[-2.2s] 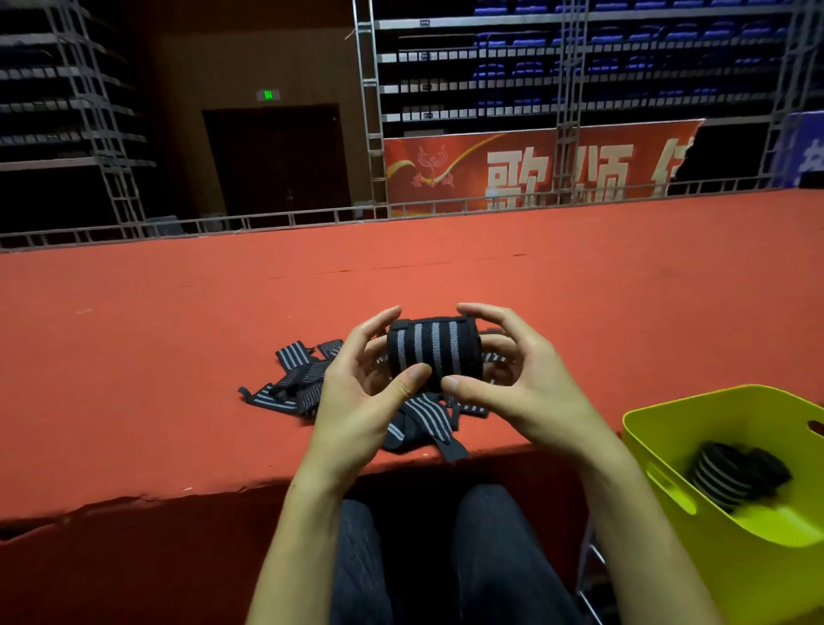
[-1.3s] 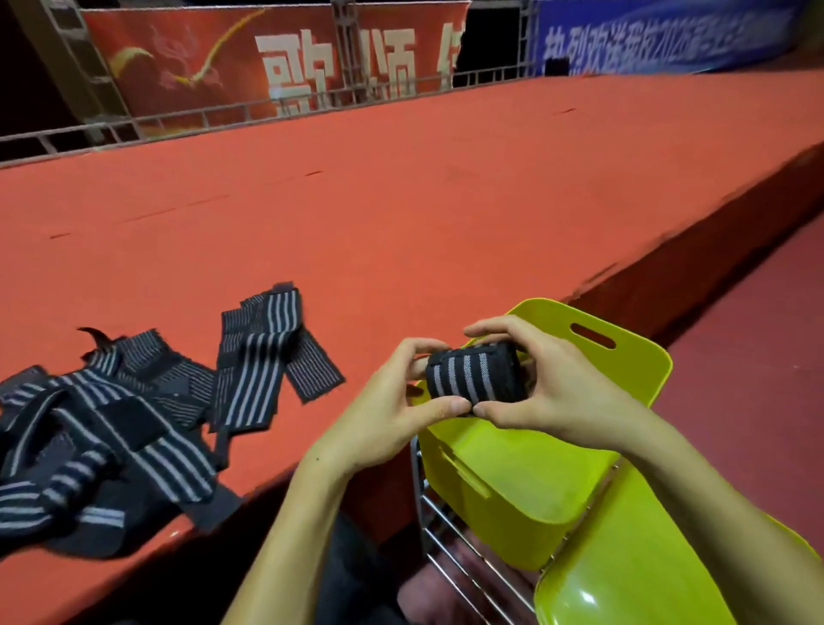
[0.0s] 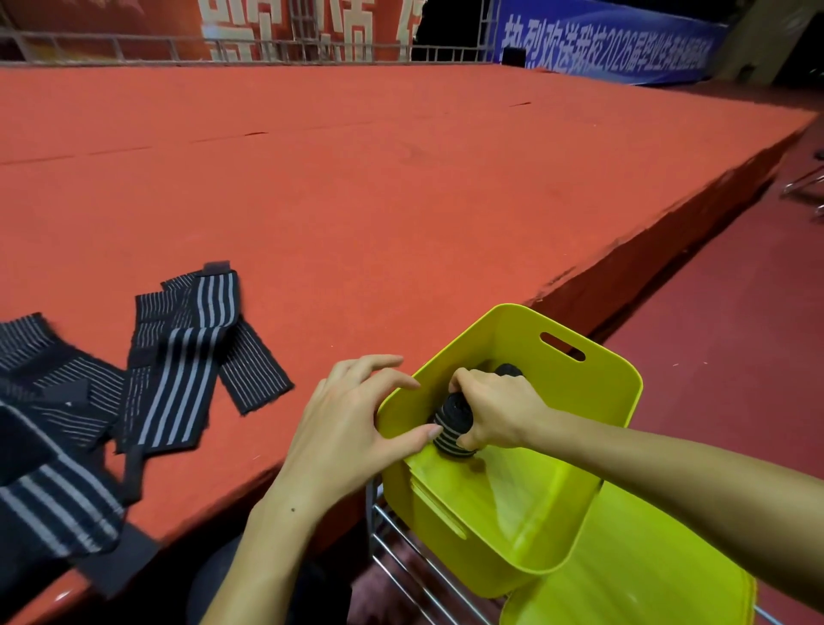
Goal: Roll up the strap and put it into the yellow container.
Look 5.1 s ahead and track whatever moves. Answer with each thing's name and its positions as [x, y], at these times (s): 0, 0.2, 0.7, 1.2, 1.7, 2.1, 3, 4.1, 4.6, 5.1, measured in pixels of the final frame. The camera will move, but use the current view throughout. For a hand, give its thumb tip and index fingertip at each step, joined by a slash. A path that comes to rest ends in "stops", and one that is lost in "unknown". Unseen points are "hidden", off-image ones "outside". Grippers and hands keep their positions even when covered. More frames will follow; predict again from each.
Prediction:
rolled black strap with grey stripes: [455, 424] [450, 423] [452, 429] [426, 461] hidden hidden hidden hidden hidden hidden
long black strap with grey stripes: [45, 477] [45, 477] [45, 477] [45, 477] [45, 477] [45, 477] outside outside outside outside
left hand: [439, 426]/[420, 387] [436, 434]/[419, 394] [427, 439]/[408, 400] [318, 411]/[304, 380] outside outside outside outside outside outside
right hand: [457, 441]/[456, 386] [453, 439]/[462, 388] [446, 434]/[467, 385] [359, 387]/[374, 358] outside outside outside outside outside outside

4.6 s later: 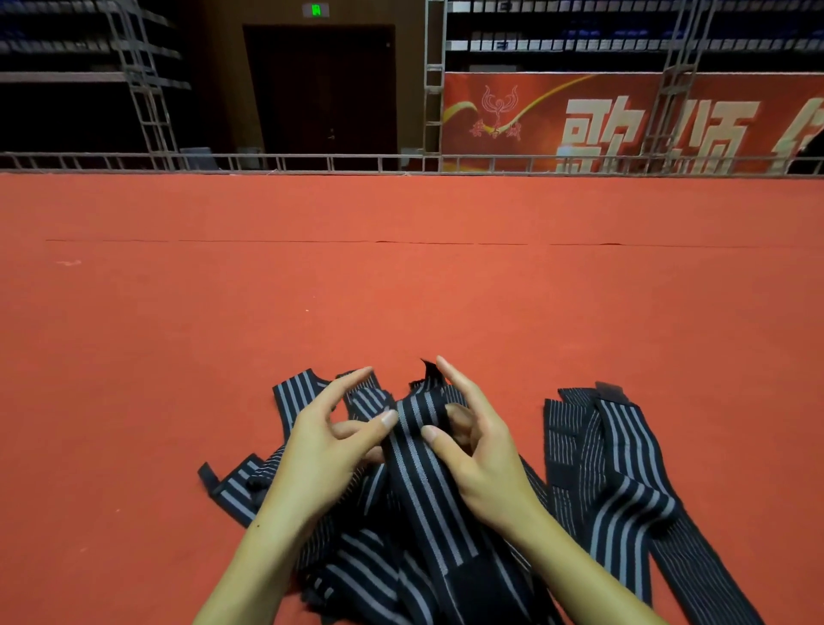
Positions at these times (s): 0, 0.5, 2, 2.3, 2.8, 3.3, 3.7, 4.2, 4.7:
long black strap with grey stripes: [431, 490] [390, 483] [445, 424] [438, 433] [451, 431] [453, 434] [446, 429] [463, 428] [504, 418]
left hand: [392, 407]/[370, 360] [312, 420]/[332, 398] [409, 382]/[424, 366] [390, 410]/[410, 397] [389, 400]/[409, 387] [390, 398]/[417, 384] [356, 383]/[364, 364] [404, 385]/[420, 364] [535, 432]/[489, 349]
right hand: [430, 425]/[438, 359] [427, 422]/[440, 385] [480, 390]/[500, 305] [487, 350]/[531, 253] [503, 333]/[545, 236] [492, 364]/[552, 219] [551, 323]/[629, 197] [555, 322]/[633, 208] [604, 314]/[683, 217]

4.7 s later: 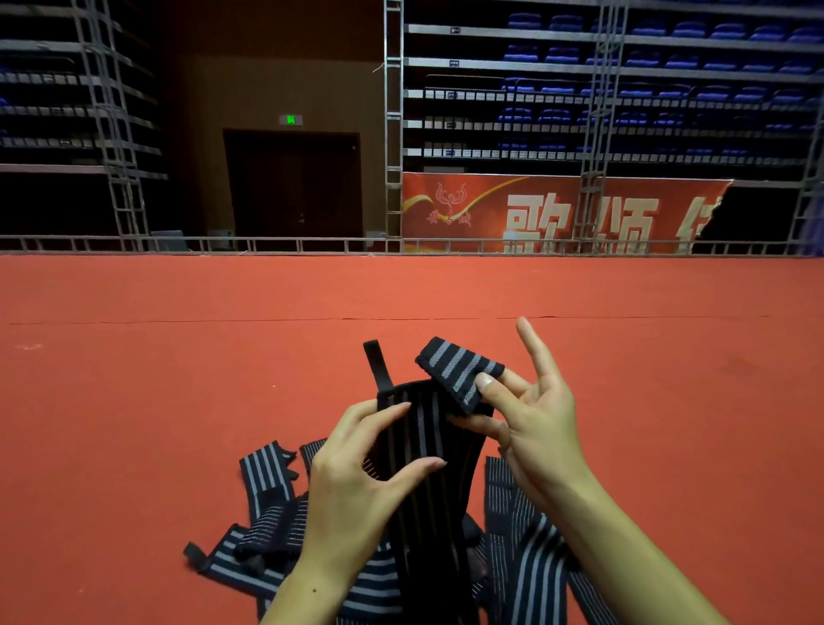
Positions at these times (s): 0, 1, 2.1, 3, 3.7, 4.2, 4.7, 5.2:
long black strap with grey stripes: [427, 457] [416, 480] [400, 479] [408, 466] [412, 463] [420, 462] [429, 442] [408, 359]
left hand: [437, 458]/[407, 403] [395, 418]/[398, 400] [378, 401]/[371, 391] [355, 412]/[361, 375] [386, 380]/[392, 348] [392, 401]/[372, 344] [406, 396]/[368, 323] [398, 259]/[347, 188]
right hand: [476, 377]/[520, 315] [471, 390]/[487, 347] [426, 433]/[426, 371] [451, 404]/[469, 352] [422, 401]/[443, 356] [432, 392]/[450, 362] [440, 333]/[470, 287] [442, 271]/[459, 231]

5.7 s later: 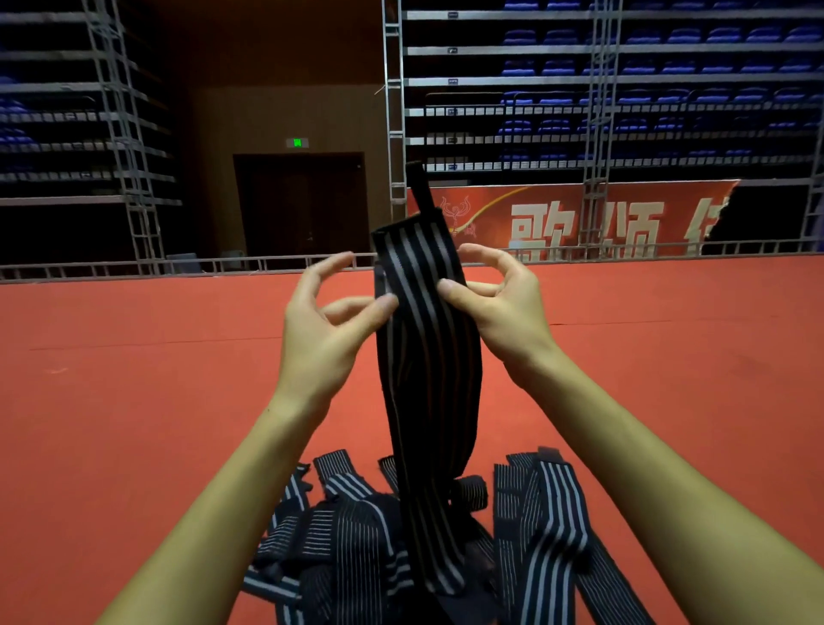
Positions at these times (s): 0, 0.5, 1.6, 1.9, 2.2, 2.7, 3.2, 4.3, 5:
long black strap with grey stripes: [429, 367] [442, 372] [419, 406] [401, 417] [396, 438] [391, 413] [391, 398] [380, 406] [354, 389]
left hand: [392, 301]/[355, 258] [416, 392]/[366, 333] [400, 353]/[359, 293] [388, 370]/[341, 295] [387, 385]/[341, 322] [380, 358]/[343, 300] [360, 337]/[334, 287] [376, 355]/[346, 284] [323, 334]/[280, 274]
right hand: [442, 287]/[460, 251] [456, 287]/[485, 243] [437, 363]/[469, 284] [422, 384]/[448, 306] [415, 393]/[447, 314] [424, 437]/[458, 350] [415, 420]/[467, 334] [394, 466]/[433, 376] [407, 487]/[447, 385]

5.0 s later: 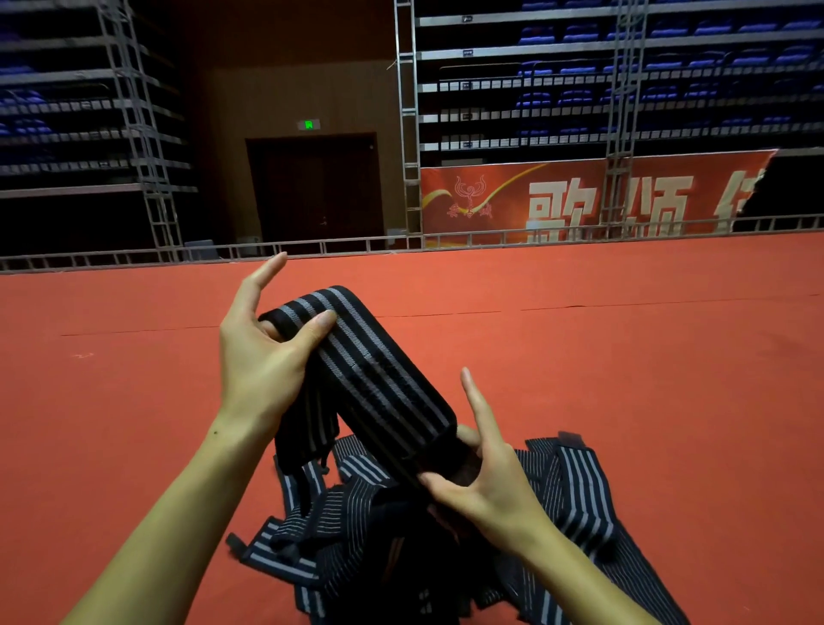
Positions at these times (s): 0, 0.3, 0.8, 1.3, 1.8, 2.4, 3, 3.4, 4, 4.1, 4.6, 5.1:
long black strap with grey stripes: [367, 374] [353, 365] [350, 367] [303, 342] [384, 413] [391, 502] outside outside hidden hidden hidden hidden
left hand: [333, 315]/[286, 252] [308, 305]/[248, 246] [304, 314]/[243, 258] [289, 292]/[249, 239] [375, 349]/[364, 284] [402, 418]/[367, 304] [400, 483]/[352, 335] outside/[335, 495] unknown
right hand: [423, 475]/[465, 369] [431, 461]/[471, 357] [446, 472]/[479, 370] [432, 464]/[467, 383] [388, 423]/[430, 310] [434, 456]/[457, 324] [456, 546]/[504, 353] outside/[630, 541] unknown

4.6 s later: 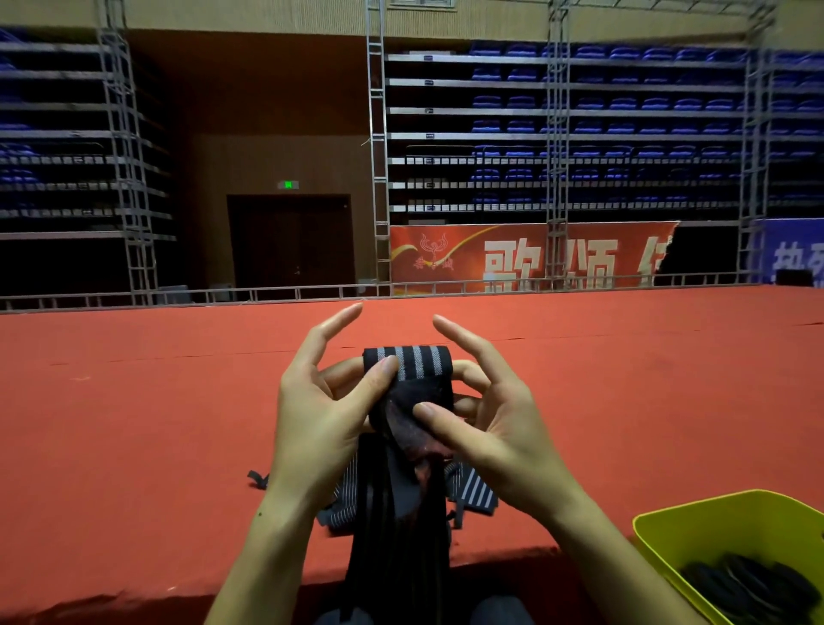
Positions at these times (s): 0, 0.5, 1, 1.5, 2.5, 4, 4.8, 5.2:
long black strap with grey stripes: [404, 445] [387, 448] [369, 446] [395, 463] [429, 440] [414, 482] [368, 451] [361, 447]
left hand: [395, 363]/[365, 301] [379, 358]/[330, 302] [369, 361]/[326, 305] [389, 377]/[354, 318] [378, 347]/[350, 295] [396, 389]/[372, 348] [358, 378]/[339, 351] [352, 398]/[340, 375]
right hand: [424, 407]/[441, 320] [404, 456]/[446, 332] [441, 448]/[426, 371] [419, 426]/[440, 329] [432, 357]/[458, 295] [415, 403]/[422, 370] [381, 385]/[394, 344] [383, 397]/[388, 375]

